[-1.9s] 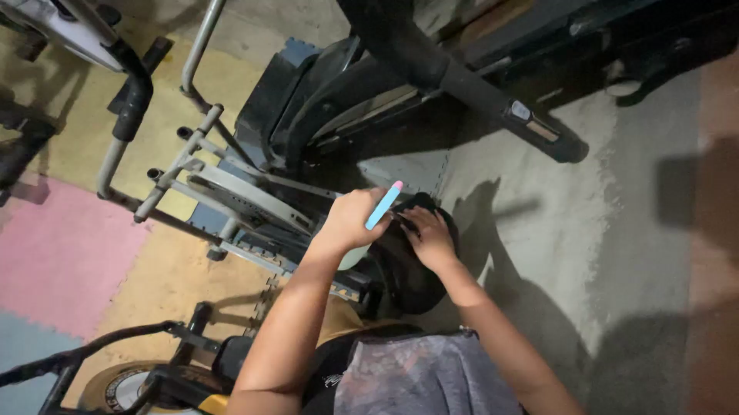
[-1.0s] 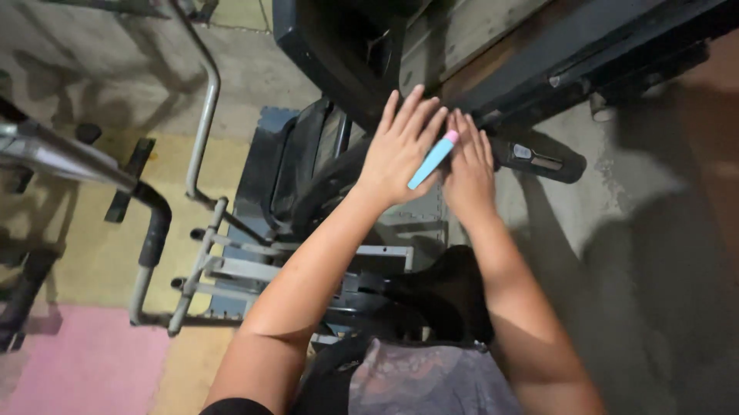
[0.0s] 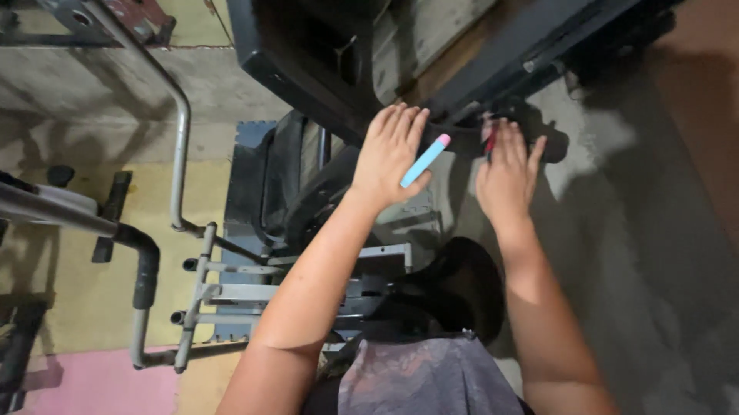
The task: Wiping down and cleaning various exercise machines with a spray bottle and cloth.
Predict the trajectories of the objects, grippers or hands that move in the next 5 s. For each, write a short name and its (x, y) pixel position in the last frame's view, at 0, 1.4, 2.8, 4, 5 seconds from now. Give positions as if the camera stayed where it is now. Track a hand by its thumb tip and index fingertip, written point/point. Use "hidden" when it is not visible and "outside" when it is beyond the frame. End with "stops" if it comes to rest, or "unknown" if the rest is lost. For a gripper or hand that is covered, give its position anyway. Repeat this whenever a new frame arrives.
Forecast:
spray bottle with blue and pink trigger head: (417, 172) (420, 174) (417, 177) (417, 179) (397, 193)
dark patterned cloth: (508, 124) (516, 136) (539, 140) (465, 127) (482, 132)
left hand: (427, 177)/(420, 108) (433, 176)/(447, 123) (428, 179)/(448, 122) (431, 176)/(437, 110) (411, 187)/(410, 122)
right hand: (489, 162)/(501, 123) (473, 181)/(504, 137) (510, 165)/(526, 134) (444, 153)/(442, 125) (468, 159)/(462, 138)

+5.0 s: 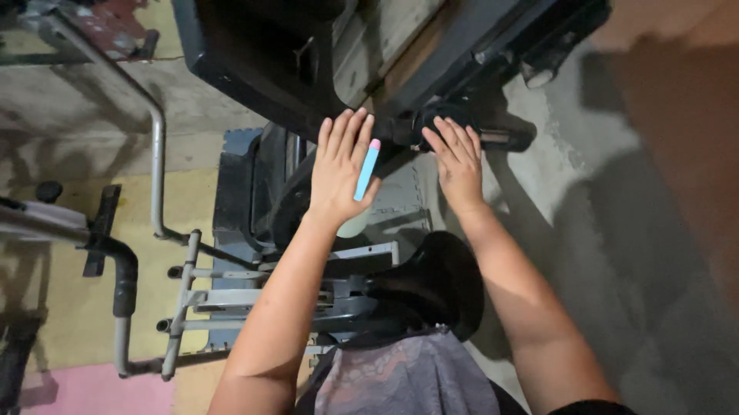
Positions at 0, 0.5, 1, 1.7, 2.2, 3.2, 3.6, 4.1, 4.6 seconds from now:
spray bottle with blue and pink trigger head: (363, 187) (367, 187) (320, 187) (291, 168) (294, 172) (286, 174) (293, 172) (293, 171) (262, 152)
dark patterned cloth: (446, 124) (409, 120) (416, 110) (341, 102) (332, 99) (310, 77) (313, 37) (325, 53) (332, 44)
left hand: (378, 181)/(370, 117) (387, 181)/(373, 116) (337, 176)/(329, 149) (303, 155)/(293, 135) (311, 157)/(294, 139) (305, 159)/(297, 139) (311, 161)/(305, 140) (311, 162)/(306, 140) (281, 137)/(271, 118)
right hand: (435, 152)/(426, 131) (406, 155)/(402, 118) (421, 94)/(416, 101) (351, 159)/(333, 123) (337, 161)/(341, 100) (324, 116)/(316, 74) (305, 56)/(323, 10) (321, 57)/(331, 62) (336, 45)/(349, 46)

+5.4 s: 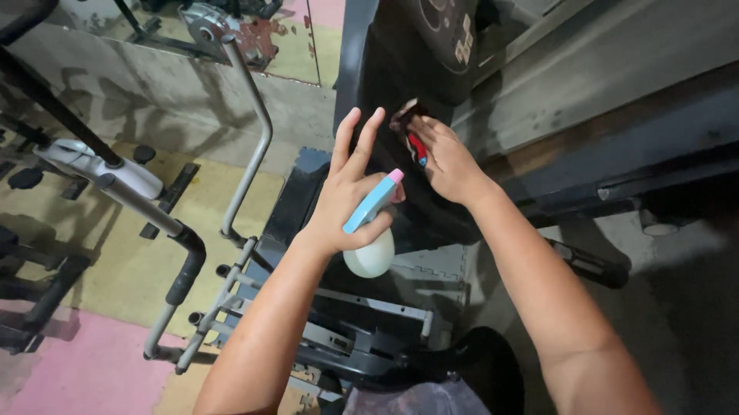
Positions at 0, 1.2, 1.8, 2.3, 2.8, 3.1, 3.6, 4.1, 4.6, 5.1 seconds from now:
dark patterned cloth: (409, 129) (421, 119) (426, 139) (422, 140) (422, 137) (414, 121) (431, 137) (374, 69) (424, 40) (437, 102)
right hand: (424, 148)/(409, 124) (430, 124)/(428, 126) (437, 134)/(423, 130) (422, 144)/(415, 142) (430, 143)/(421, 130) (413, 132)/(406, 123) (420, 142)/(427, 129) (383, 98)/(356, 61) (388, 45)/(403, 12) (430, 81)/(468, 94)

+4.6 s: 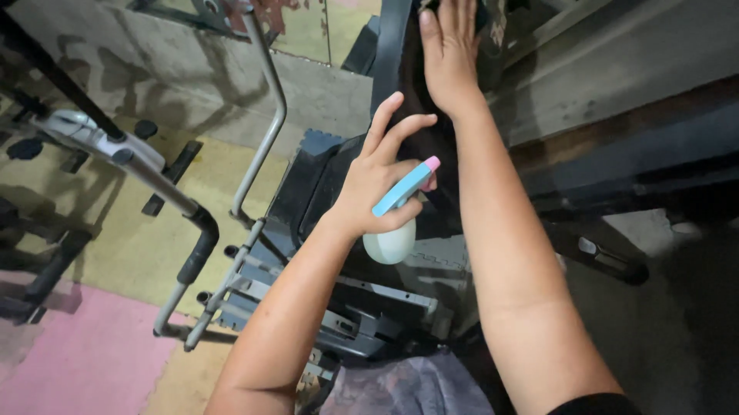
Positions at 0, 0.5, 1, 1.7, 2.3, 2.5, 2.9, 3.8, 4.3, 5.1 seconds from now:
spray bottle with blue and pink trigger head: (395, 207) (401, 211) (394, 209) (359, 203) (357, 206) (346, 210) (346, 218) (390, 215) (401, 214) (461, 303)
dark patterned cloth: (462, 21) (466, 87) (448, 65) (406, 73) (391, 20) (379, 48) (437, 117) (530, 211) (476, 188) (520, 276)
left hand: (413, 201)/(421, 191) (422, 200)/(429, 188) (414, 201)/(422, 191) (376, 201)/(387, 180) (372, 202)/(379, 181) (361, 206)/(372, 191) (364, 217)/(369, 188) (400, 194)/(396, 185) (416, 188)/(401, 181) (504, 288)/(506, 278)
right hand: (424, 24)/outside (461, 66)/(497, 81) (441, 81)/(457, 46) (406, 120)/(392, 77) (380, 38)/(372, 38) (371, 73)/(360, 88) (411, 162)/(425, 120) (496, 223)/(508, 196) (457, 202)/(472, 173) (526, 270)/(525, 246)

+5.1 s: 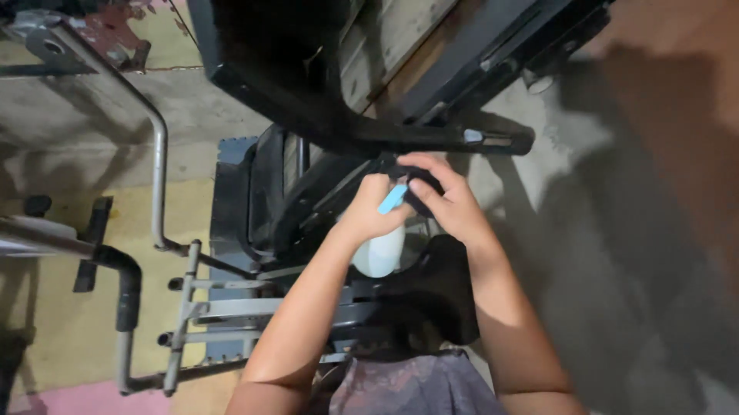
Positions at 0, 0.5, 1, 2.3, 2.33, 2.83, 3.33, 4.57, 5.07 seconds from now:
spray bottle with blue and pink trigger head: (382, 231) (404, 212) (450, 169) (469, 76) (469, 75) (473, 74) (471, 71) stops
dark patterned cloth: (418, 184) (434, 174) (486, 96) outside outside outside (600, 28) hidden outside
left hand: (412, 202)/(412, 193) (425, 196)/(426, 188) (473, 149)/(466, 141) (491, 75)/(478, 30) (491, 75)/(478, 30) (492, 75)/(482, 28) (492, 72)/(481, 29) (489, 74)/(476, 29) (488, 74)/(475, 27)
right hand: (420, 177)/(412, 157) (433, 180)/(432, 172) (507, 131)/(498, 96) (541, 23)/outside (551, 11)/outside (554, 7)/outside (564, 67)/(596, 31) outside (500, 12)/outside

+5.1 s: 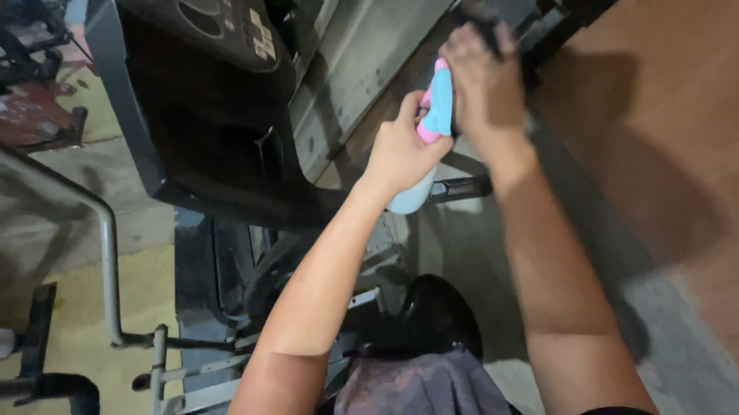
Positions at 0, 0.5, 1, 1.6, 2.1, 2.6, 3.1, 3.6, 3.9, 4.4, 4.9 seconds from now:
spray bottle with blue and pink trigger head: (426, 136) (432, 144) (433, 144) (436, 142) (439, 154) (333, 232) (320, 236) (328, 216) (334, 230) (336, 236) (335, 238)
dark patterned cloth: (487, 29) (538, 85) (502, 111) (544, 57) (475, 160) (432, 147) (387, 133) (340, 118) (216, 90) (223, 64) (274, 42)
left hand: (448, 137)/(427, 94) (453, 153)/(438, 101) (457, 150)/(436, 102) (455, 151)/(436, 102) (457, 167)/(433, 117) (350, 240)/(316, 203) (331, 240)/(298, 204) (345, 227)/(313, 197) (350, 237)/(319, 195) (351, 238)/(324, 201) (353, 238)/(326, 196)
right hand: (448, 78)/(449, 51) (483, 120)/(505, 84) (448, 135)/(482, 105) (497, 93)/(530, 60) (448, 175)/(443, 157) (320, 208)/(317, 180) (319, 196)/(324, 187) (366, 112)/(351, 114) (248, 110)/(229, 86) (225, 100)/(223, 54) (265, 54)/(275, 38)

